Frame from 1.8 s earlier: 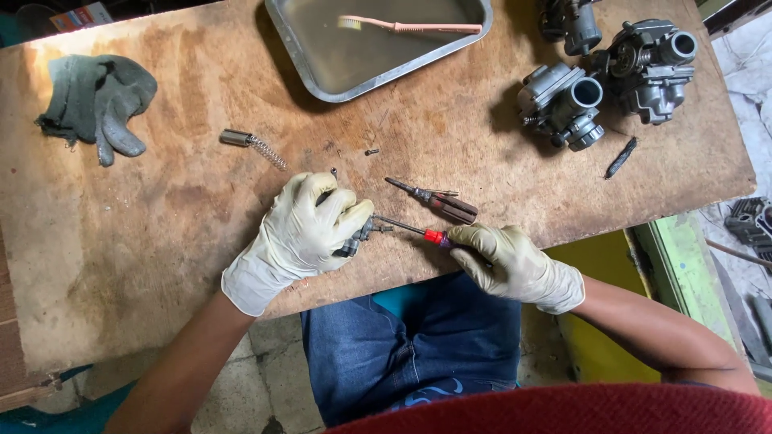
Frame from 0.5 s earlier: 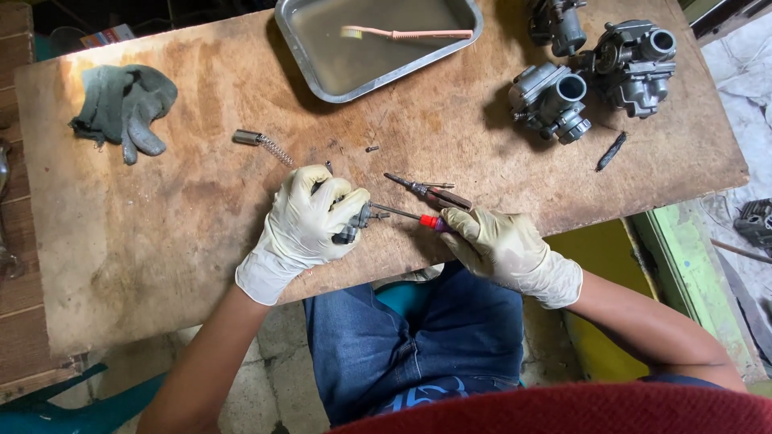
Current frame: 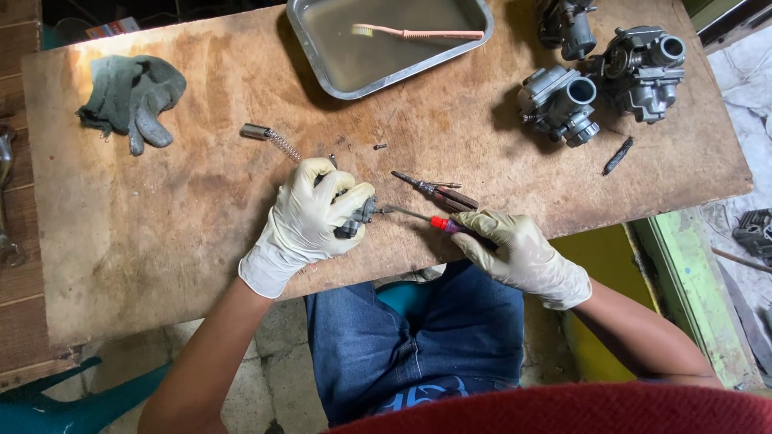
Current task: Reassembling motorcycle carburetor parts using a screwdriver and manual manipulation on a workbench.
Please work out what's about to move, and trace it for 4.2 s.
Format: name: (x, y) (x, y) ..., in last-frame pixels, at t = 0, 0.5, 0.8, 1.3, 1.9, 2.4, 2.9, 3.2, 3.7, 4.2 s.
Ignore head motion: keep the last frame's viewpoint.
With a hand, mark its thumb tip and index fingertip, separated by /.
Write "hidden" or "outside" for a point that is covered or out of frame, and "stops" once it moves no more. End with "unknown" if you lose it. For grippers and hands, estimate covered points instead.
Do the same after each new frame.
purple and red screwdriver: (440, 223) (432, 235) (432, 235) (433, 229) (429, 225) (431, 224) (431, 227) (435, 229) (475, 209) (460, 144)
right hand: (456, 237)/(455, 219) (452, 247)/(451, 229) (453, 246)/(450, 230) (445, 235)/(458, 222) (450, 233)/(446, 210) (453, 233)/(451, 213) (442, 243)/(440, 225) (439, 240)/(432, 223) (485, 230)/(481, 214) (470, 169)/(481, 146)

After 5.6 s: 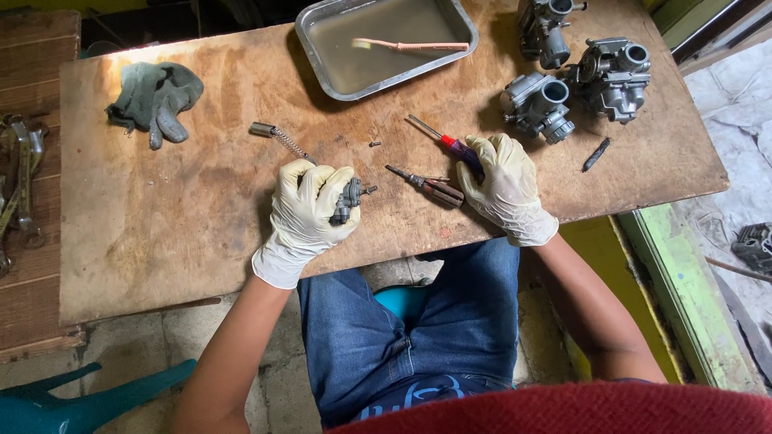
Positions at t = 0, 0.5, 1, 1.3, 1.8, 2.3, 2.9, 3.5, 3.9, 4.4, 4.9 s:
grey metal carburetor: (345, 201) (344, 201) (343, 201) (311, 189) (265, 175) (254, 173) (252, 175) (232, 177) (239, 178) (274, 181) (301, 184)
small metal screw: (375, 143) (375, 143) (375, 143) (375, 143) (375, 143) (375, 143) (375, 143) (363, 156) (352, 167) (336, 183) (363, 197)
left hand: (351, 202)/(353, 170) (352, 202)/(353, 170) (351, 200)/(350, 172) (326, 189)/(315, 161) (268, 166)/(251, 147) (237, 161)/(231, 149) (216, 153)/(227, 146) (183, 157)/(216, 142) (189, 158)/(226, 142) (226, 162)/(261, 143) (257, 173)/(287, 137)
right hand: (462, 165)/(470, 142) (462, 165)/(469, 142) (461, 166)/(468, 143) (462, 166)/(470, 144) (461, 165)/(470, 143) (461, 164)/(471, 142) (408, 151)/(412, 142) (371, 149)/(381, 144) (372, 162)/(379, 157) (338, 190)/(339, 189) (370, 206)/(371, 204)

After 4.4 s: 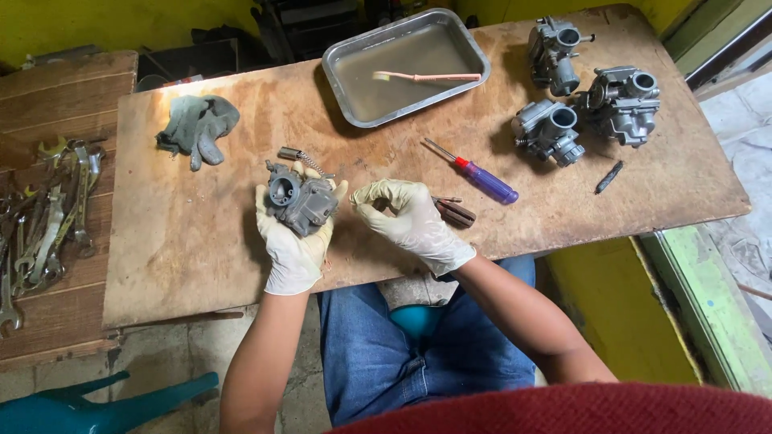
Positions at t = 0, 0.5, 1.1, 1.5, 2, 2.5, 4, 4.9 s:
grey metal carburetor: (299, 200) (323, 203) (339, 225) (337, 232) (341, 236) (346, 246) (352, 237) (354, 242)
small metal screw: (355, 203) (378, 215) (379, 225) (379, 232) (389, 233) (392, 248) (393, 237) hidden
left hand: (258, 183)/(289, 166) (285, 192)/(312, 161) (300, 207)/(338, 177) (300, 206)/(337, 177) (305, 198)/(342, 168) (294, 221)/(330, 188) (317, 226)/(342, 193) (310, 228)/(344, 193)
right hand: (356, 208)/(357, 208) (385, 224)/(386, 221) (388, 230)/(384, 227) (385, 239)/(391, 238) (388, 240)/(394, 240) (392, 255)/(395, 250) (393, 242)/(399, 247) (435, 221)/(438, 220)

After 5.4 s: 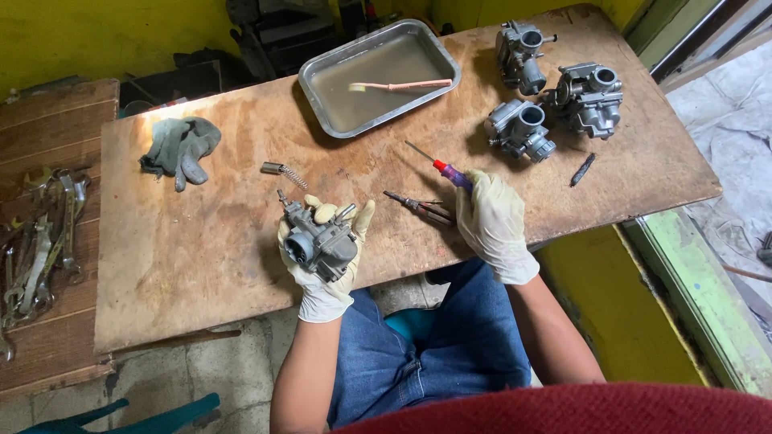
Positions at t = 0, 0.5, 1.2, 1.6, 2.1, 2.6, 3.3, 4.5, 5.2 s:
grey metal carburetor: (318, 241) (299, 227) (299, 227) (300, 228) (304, 233) (309, 236) (316, 240) (263, 105) (272, 63)
purple and red screwdriver: (446, 169) (398, 252) (393, 250) (393, 252) (396, 261) (397, 266) (398, 281) (386, 155) (381, 116)
left hand: (280, 225)/(309, 199) (272, 204)/(300, 179) (270, 203)/(298, 180) (270, 205)/(298, 182) (274, 200)/(300, 178) (274, 212)/(301, 193) (278, 213)/(305, 197) (204, 84)/(237, 40) (206, 30)/outside
right hand: (463, 192)/(469, 179) (422, 273)/(423, 253) (417, 272)/(416, 252) (415, 275)/(416, 255) (405, 281)/(411, 276) (402, 288)/(410, 276) (409, 293)/(397, 302) (388, 177)/(393, 156) (383, 134)/(374, 139)

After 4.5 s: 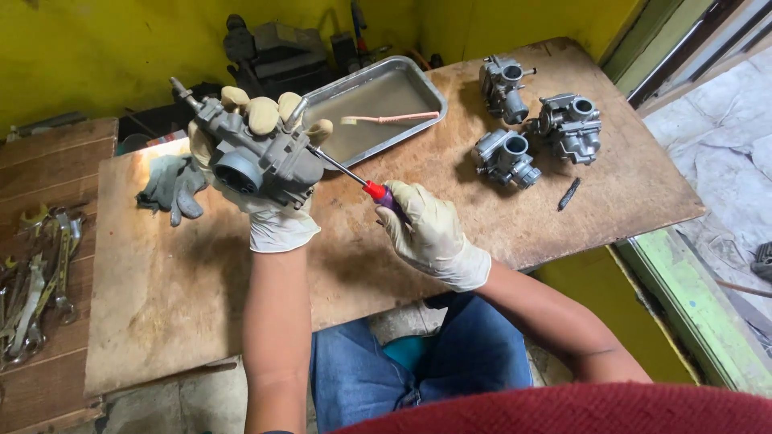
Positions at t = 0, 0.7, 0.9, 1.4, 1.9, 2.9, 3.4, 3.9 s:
grey metal carburetor: (257, 151) (265, 111) (273, 110) (290, 114) (287, 119) stops
purple and red screwdriver: (376, 193) (371, 159) (373, 156) (381, 161) (385, 173) (384, 175) stops
left hand: (200, 134)/(232, 94) (202, 84)/(239, 56) (212, 81)/(255, 57) (229, 83)/(281, 70) (230, 84)/(280, 72) (239, 87)/(291, 76) (239, 91)/(290, 82) (237, 93)/(290, 88)
right hand: (380, 213)/(383, 193) (374, 173)/(365, 177) (373, 169)/(373, 173) (386, 168)/(369, 169) (393, 181)/(371, 194) (375, 192)/(381, 189) (380, 189)/(382, 192) (386, 179)/(377, 198)

